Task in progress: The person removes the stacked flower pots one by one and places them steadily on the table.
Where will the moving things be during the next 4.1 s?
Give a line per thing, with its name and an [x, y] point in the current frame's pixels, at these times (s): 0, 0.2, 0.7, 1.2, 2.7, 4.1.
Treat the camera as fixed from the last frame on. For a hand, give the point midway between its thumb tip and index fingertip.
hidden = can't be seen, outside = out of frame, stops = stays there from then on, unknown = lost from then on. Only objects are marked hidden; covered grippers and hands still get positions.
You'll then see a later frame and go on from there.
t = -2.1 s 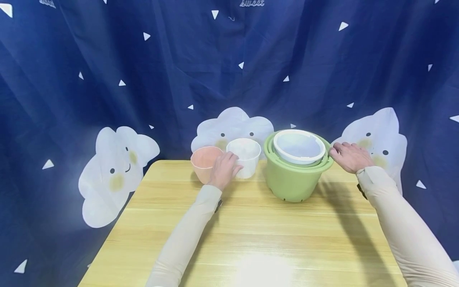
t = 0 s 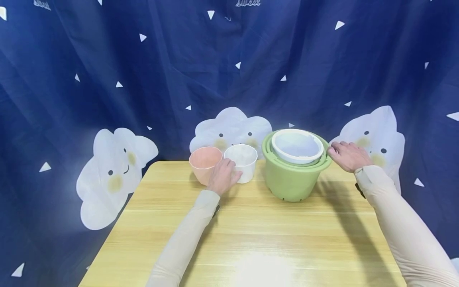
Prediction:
left hand: [236, 171] [237, 170] [241, 160] [253, 150] [283, 149] [283, 156]

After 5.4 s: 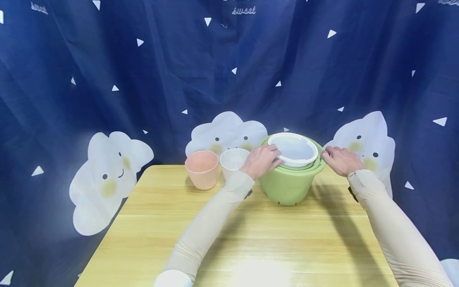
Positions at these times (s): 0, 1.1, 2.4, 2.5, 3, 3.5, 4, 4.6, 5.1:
wide-rimmed white flower pot: [293, 151] [294, 145] [289, 133] [289, 132] [282, 130] [276, 128] [269, 129] [256, 131] [245, 134]
left hand: [280, 160] [281, 153] [275, 140] [274, 139] [269, 136] [264, 134] [256, 134] [244, 137] [233, 140]

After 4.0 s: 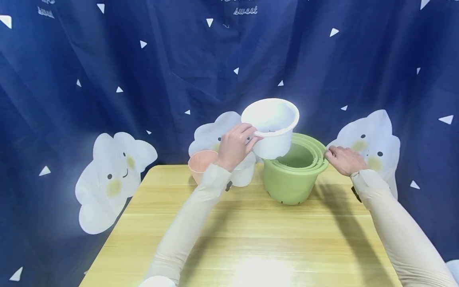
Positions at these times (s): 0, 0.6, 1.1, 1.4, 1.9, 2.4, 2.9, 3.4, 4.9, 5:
wide-rimmed white flower pot: [270, 128] [258, 131] [247, 133] [240, 136] [230, 144] [224, 151] [217, 158] [216, 164] [208, 191] [209, 191]
left hand: [258, 134] [246, 137] [235, 140] [228, 143] [216, 151] [209, 159] [202, 168] [199, 176] [192, 201] [193, 203]

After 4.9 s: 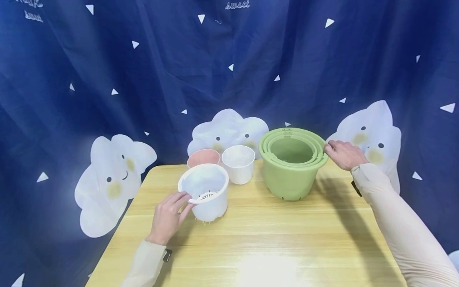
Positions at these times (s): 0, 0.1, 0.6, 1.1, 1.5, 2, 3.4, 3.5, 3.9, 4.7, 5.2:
left hand: [191, 202] [191, 203] [188, 207] [191, 207] [191, 204] [198, 174] [275, 157] [278, 158] [285, 164] [286, 169] [287, 168]

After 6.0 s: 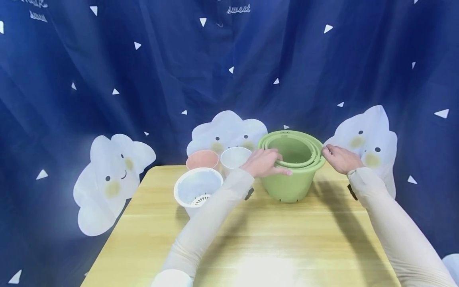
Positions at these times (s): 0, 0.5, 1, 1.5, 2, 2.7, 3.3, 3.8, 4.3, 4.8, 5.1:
small green flower pot with label: [290, 151] [291, 151] [292, 148] [292, 148] [291, 147] [292, 142] [292, 136] [287, 131] [277, 130] [263, 136] [255, 139]
left hand: [286, 168] [281, 162] [282, 159] [284, 160] [282, 159] [283, 154] [284, 146] [278, 142] [268, 141] [254, 148] [247, 152]

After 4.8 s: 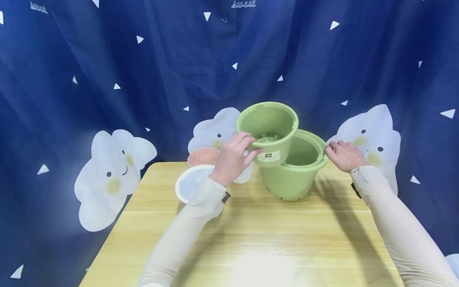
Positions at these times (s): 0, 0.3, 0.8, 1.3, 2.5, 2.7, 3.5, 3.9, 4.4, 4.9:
wide-rimmed white flower pot: [193, 187] [193, 187] [193, 187] [193, 187] [193, 187] [193, 187] [193, 187] [193, 187] [206, 188] [206, 188]
small green flower pot with label: [268, 134] [260, 137] [252, 144] [245, 150] [253, 188] [253, 191] [250, 195] [251, 196] [248, 195] [247, 195]
left hand: [259, 146] [251, 150] [243, 160] [235, 168] [244, 202] [243, 204] [243, 208] [242, 209] [240, 209] [238, 209]

